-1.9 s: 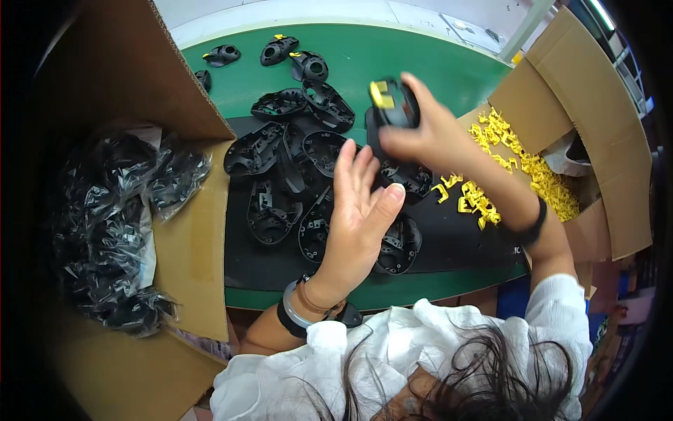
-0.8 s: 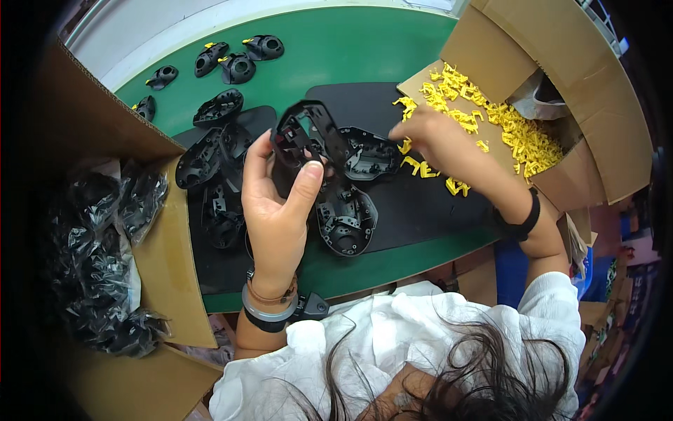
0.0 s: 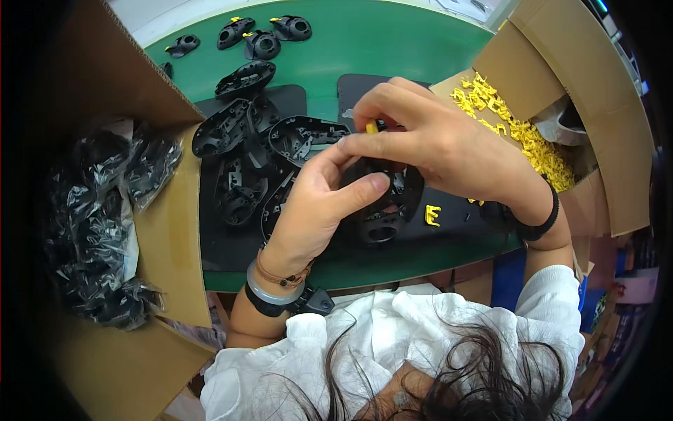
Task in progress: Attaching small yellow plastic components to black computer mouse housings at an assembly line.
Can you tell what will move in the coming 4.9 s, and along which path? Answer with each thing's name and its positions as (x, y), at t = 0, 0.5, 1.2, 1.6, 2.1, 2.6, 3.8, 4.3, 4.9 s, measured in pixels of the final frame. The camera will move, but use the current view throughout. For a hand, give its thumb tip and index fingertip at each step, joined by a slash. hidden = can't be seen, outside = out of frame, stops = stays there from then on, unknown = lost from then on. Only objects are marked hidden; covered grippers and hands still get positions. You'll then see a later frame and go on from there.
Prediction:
black mouse housing: (381, 187) (383, 176) (391, 168) (390, 165) (343, 150) (283, 50) stops
black mouse housing: (246, 79) (246, 79) (246, 79) (246, 79) (246, 79) (246, 79) (373, 158) (372, 157) (382, 180)
yellow plastic clip: (372, 128) (370, 156) (384, 156) (374, 151) (313, 130) (277, 35) stops
yellow plastic clip: hidden hidden hidden hidden hidden hidden (469, 179) (357, 152) (362, 166)
left hand: (385, 177)/(383, 138) (382, 170)/(379, 132) (392, 177)/(390, 137) (378, 161)/(382, 145) (327, 139)/(342, 125) (317, 161)/(263, 109) (353, 161)/(345, 124) (374, 172)/(371, 124) (368, 163)/(384, 144)
right hand: (404, 146)/(355, 140) (397, 146)/(360, 121) (402, 150)/(389, 134) (383, 145)/(377, 124) (354, 182)/(344, 97) (259, 79)/(232, 66) (449, 181)/(446, 163) (405, 133)/(396, 116) (406, 158)/(380, 130)

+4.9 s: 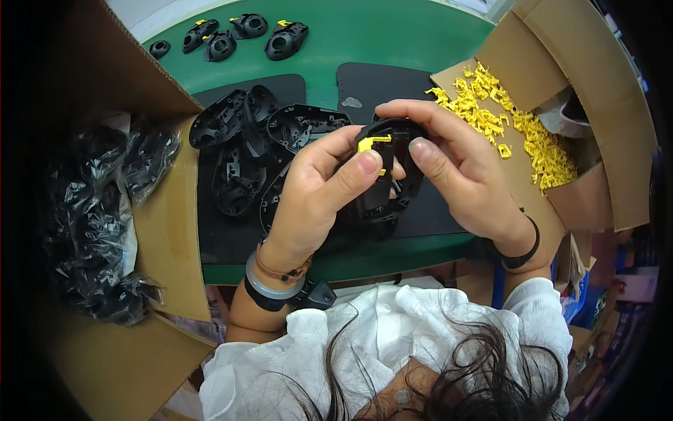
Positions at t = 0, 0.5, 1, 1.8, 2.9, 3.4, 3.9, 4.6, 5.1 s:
black mouse housing: (387, 168) (392, 158) (351, 39) (284, 27) stops
black mouse housing: (394, 134) (394, 134) (394, 134) (381, 163) (388, 132) (392, 132) (391, 127) (389, 135) (391, 150)
yellow plastic clip: (370, 145) (384, 138) (337, 18) (275, 15) stops
yellow plastic clip: hidden hidden hidden hidden (494, 151) (389, 161) (396, 152) (377, 148) (366, 138)
left hand: (373, 149)/(389, 132) (381, 149)/(388, 143) (368, 150)/(309, 94) (338, 138)/(400, 140) (381, 171)/(375, 112) (394, 177)/(388, 124) (389, 172)/(379, 115) (392, 170)/(388, 115) (373, 146)/(384, 127)
right hand: (412, 145)/(385, 116) (391, 163)/(388, 117) (334, 63)/(355, 21) (408, 147)/(399, 84) (493, 159)/(501, 151) (409, 178)/(418, 163) (412, 169)/(423, 155) (405, 176)/(410, 162) (389, 150)/(393, 118)

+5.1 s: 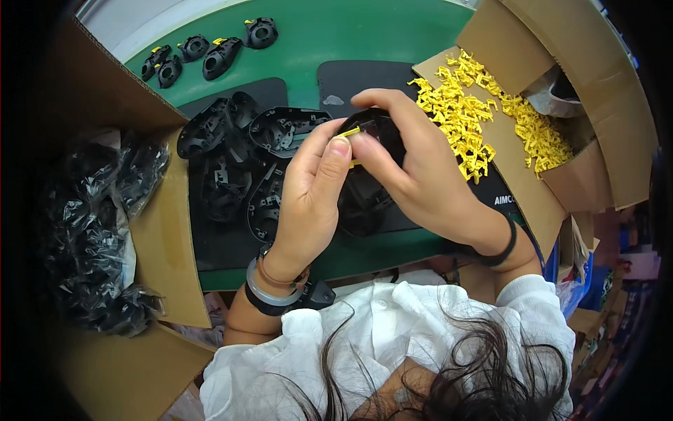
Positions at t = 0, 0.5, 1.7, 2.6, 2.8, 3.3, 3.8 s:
black mouse housing: (373, 145) (375, 148) (287, 39) stops
black mouse housing: (363, 210) (363, 210) (381, 177) (355, 161) (347, 148) (368, 171) (377, 183)
yellow plastic clip: (348, 136) (356, 140) (284, 23) stops
yellow plastic clip: hidden hidden hidden (401, 145) (412, 105) (371, 169) (351, 169)
left hand: (346, 143)/(359, 123) (338, 144)/(352, 126) (356, 197)/(372, 147) (343, 152)/(367, 121) (315, 206)/(354, 108) (371, 180)/(357, 121) (382, 180)/(379, 135)
right hand: (363, 145)/(366, 113) (362, 175)/(363, 108) (456, 181)/(451, 160) (405, 137)/(396, 119) (404, 121)/(409, 95) (405, 136)/(385, 132) (400, 168)/(364, 123)

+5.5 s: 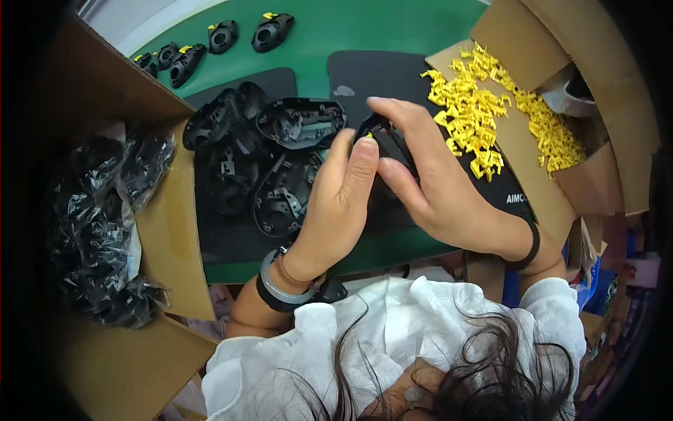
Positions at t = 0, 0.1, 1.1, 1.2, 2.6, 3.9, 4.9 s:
black mouse housing: (383, 156) (382, 152) (295, 20) stops
black mouse housing: (300, 122) (300, 122) (343, 102) (344, 104) (391, 156) (304, 55) (278, 48)
black mouse housing: (284, 194) (284, 194) (284, 194) (284, 194) (284, 194) (284, 194) (346, 148)
yellow plastic clip: (368, 138) (369, 155) (289, 7) stops
yellow plastic clip: hidden hidden (494, 161) (494, 160) (379, 133) (285, 40) (272, 30)
left hand: (364, 142)/(381, 137) (353, 135)/(375, 133) (341, 135)/(340, 117) (339, 133)/(337, 114) (377, 140)/(385, 121) (347, 132)/(289, 87) (346, 184)/(330, 148)
right hand: (382, 184)/(382, 105) (378, 194)/(378, 107) (498, 167)/(496, 153) (497, 166)/(495, 152) (402, 133)/(383, 107) (297, 55)/(320, 5) (491, 165)/(496, 156)

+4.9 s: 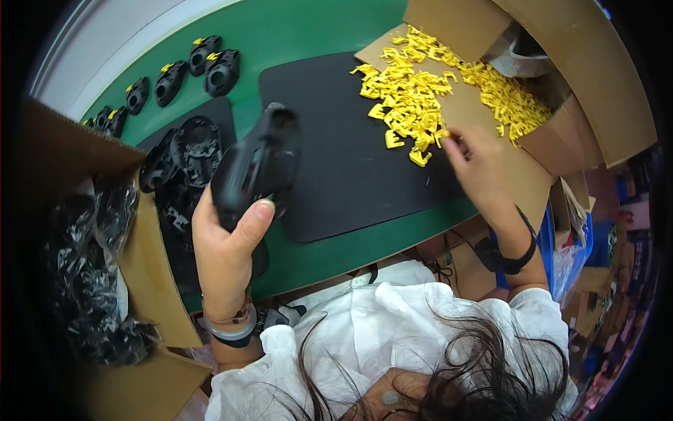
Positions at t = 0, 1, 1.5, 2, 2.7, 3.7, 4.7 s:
black mouse housing: (258, 168) (300, 168) (302, 158) (328, 155) (343, 184) (246, 50) (191, 54)
black mouse housing: (198, 149) (198, 149) (198, 149) (198, 149) (198, 149) (198, 149) (297, 147)
yellow plastic clip: (442, 135) (322, 141) (313, 150) (313, 165) (323, 183) (232, 37) (183, 45)
left hand: (269, 201)/(257, 168) (274, 173)/(307, 137) (335, 204)/(284, 140) (336, 204)/(300, 144) (314, 182)/(334, 143) (263, 183)/(227, 128) (280, 166)/(282, 126)
right hand: (443, 147)/(447, 137) (332, 157)/(336, 136) (319, 178)/(312, 136) (301, 196)/(317, 91) (335, 166)/(313, 150) (229, 60)/(264, 15) (447, 137)/(447, 125)

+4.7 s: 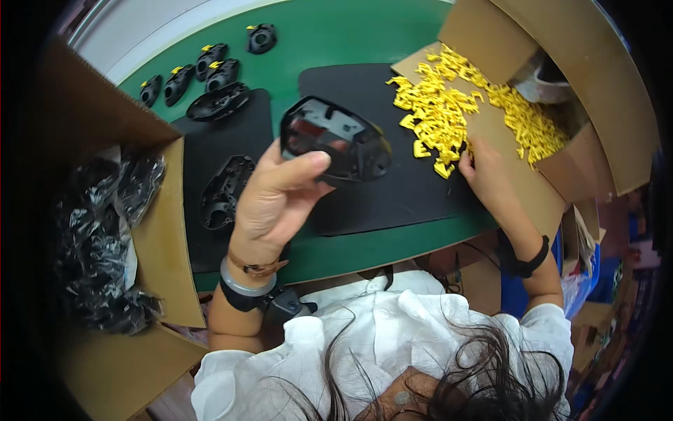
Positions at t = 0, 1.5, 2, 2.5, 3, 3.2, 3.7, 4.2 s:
black mouse housing: (334, 139) (338, 149) (308, 124) (253, 56) stops
black mouse housing: (219, 102) (219, 102) (219, 102) (223, 99) (309, 79) (331, 131) (334, 135) (357, 152)
yellow plastic clip: (468, 148) (313, 146) (289, 119) (239, 46) stops
yellow plastic clip: hidden hidden hidden hidden (437, 161) (443, 153) (334, 148) (334, 150)
left hand: (317, 154)/(321, 120) (328, 151)/(344, 138) (297, 141)/(298, 122) (226, 120)/(220, 94) (314, 118)/(290, 71) (342, 165)/(325, 129) (353, 174)/(328, 135) (342, 161)/(347, 144)
right hand: (467, 152)/(467, 141) (354, 154)/(345, 112) (314, 146)/(314, 94) (310, 233)/(294, 198) (440, 174)/(442, 162) (441, 165)/(446, 156) (343, 171)/(349, 153) (347, 145)/(350, 129)

